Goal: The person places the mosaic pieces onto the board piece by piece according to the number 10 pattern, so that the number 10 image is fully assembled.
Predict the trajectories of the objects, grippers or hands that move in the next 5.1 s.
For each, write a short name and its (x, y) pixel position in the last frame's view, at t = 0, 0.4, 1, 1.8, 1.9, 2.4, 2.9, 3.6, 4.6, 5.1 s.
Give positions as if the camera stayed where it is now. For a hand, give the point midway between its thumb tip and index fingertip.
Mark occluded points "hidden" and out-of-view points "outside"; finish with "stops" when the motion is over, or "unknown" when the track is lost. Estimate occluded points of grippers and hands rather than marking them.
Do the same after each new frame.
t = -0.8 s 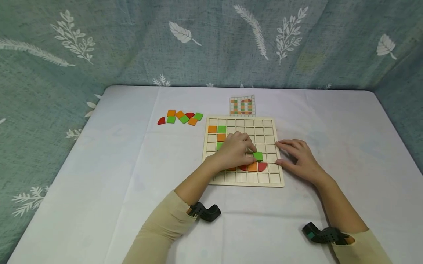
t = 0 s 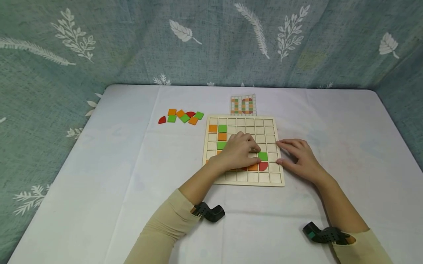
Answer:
green square tile: (172, 119) (172, 119) (172, 119) (172, 119) (172, 119) (176, 121) (181, 129) (189, 133) (222, 143) (238, 153)
left hand: (251, 156) (239, 149) (209, 138) (166, 121) (165, 120) (166, 121) (171, 130) (179, 136) (210, 145) (227, 153)

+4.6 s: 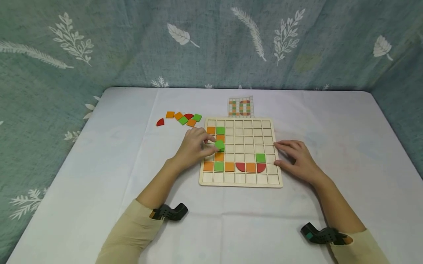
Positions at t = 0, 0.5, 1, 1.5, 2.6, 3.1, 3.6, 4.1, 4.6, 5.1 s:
green square tile: (220, 144) (236, 154) (238, 157) stops
orange square tile: (191, 123) (191, 123) (191, 123) (191, 123) (191, 123) (191, 123) (193, 125) (193, 133) (200, 136) (215, 139)
left hand: (208, 147) (225, 155) (227, 158) (229, 156) (193, 127) (184, 122) (183, 125) (183, 134) (189, 138) (204, 143)

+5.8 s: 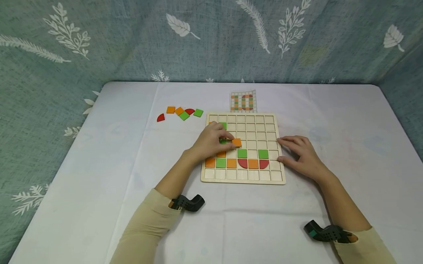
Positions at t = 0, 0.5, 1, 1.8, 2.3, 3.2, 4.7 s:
orange square tile: (171, 110) (171, 110) (171, 110) (171, 110) (171, 110) (173, 113) (213, 133)
left hand: (226, 144) (232, 144) (230, 141) (205, 126) (182, 121) (163, 113) (203, 136)

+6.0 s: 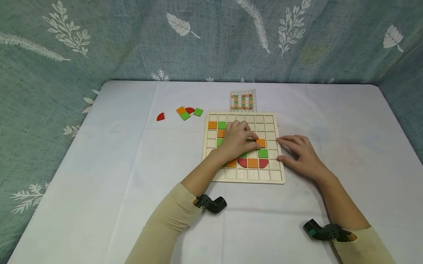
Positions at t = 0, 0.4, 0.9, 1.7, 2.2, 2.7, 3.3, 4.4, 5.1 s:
red quarter-circle tile: (161, 117) (161, 117) (161, 117) (161, 117) (161, 117) (161, 117) (161, 116) (166, 127) (184, 132)
left hand: (252, 143) (253, 143) (245, 136) (192, 123) (158, 117) (150, 118) (155, 116) (160, 127) (177, 133)
right hand: (269, 149) (269, 149) (269, 149) (268, 148) (266, 148) (261, 144) (261, 144) (269, 144) (269, 144)

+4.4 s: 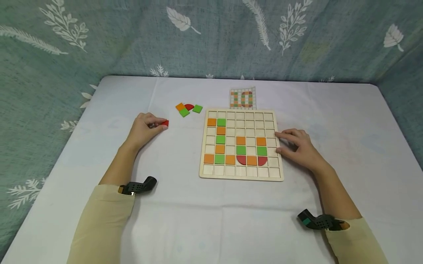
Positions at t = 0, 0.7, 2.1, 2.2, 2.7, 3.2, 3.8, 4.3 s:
red quarter-circle tile: (165, 123) (183, 129) (237, 130) (238, 131) (242, 132) stops
left hand: (159, 124) (176, 130) (230, 131) (232, 132) (237, 132) (228, 125) (235, 130) (236, 131)

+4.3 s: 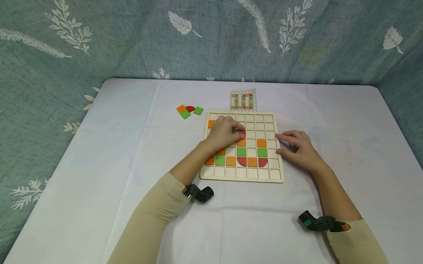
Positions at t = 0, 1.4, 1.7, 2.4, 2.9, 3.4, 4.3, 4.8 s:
left hand: (237, 133) (236, 125) (229, 121) (233, 126) (222, 120) (200, 118) (178, 118) (177, 117)

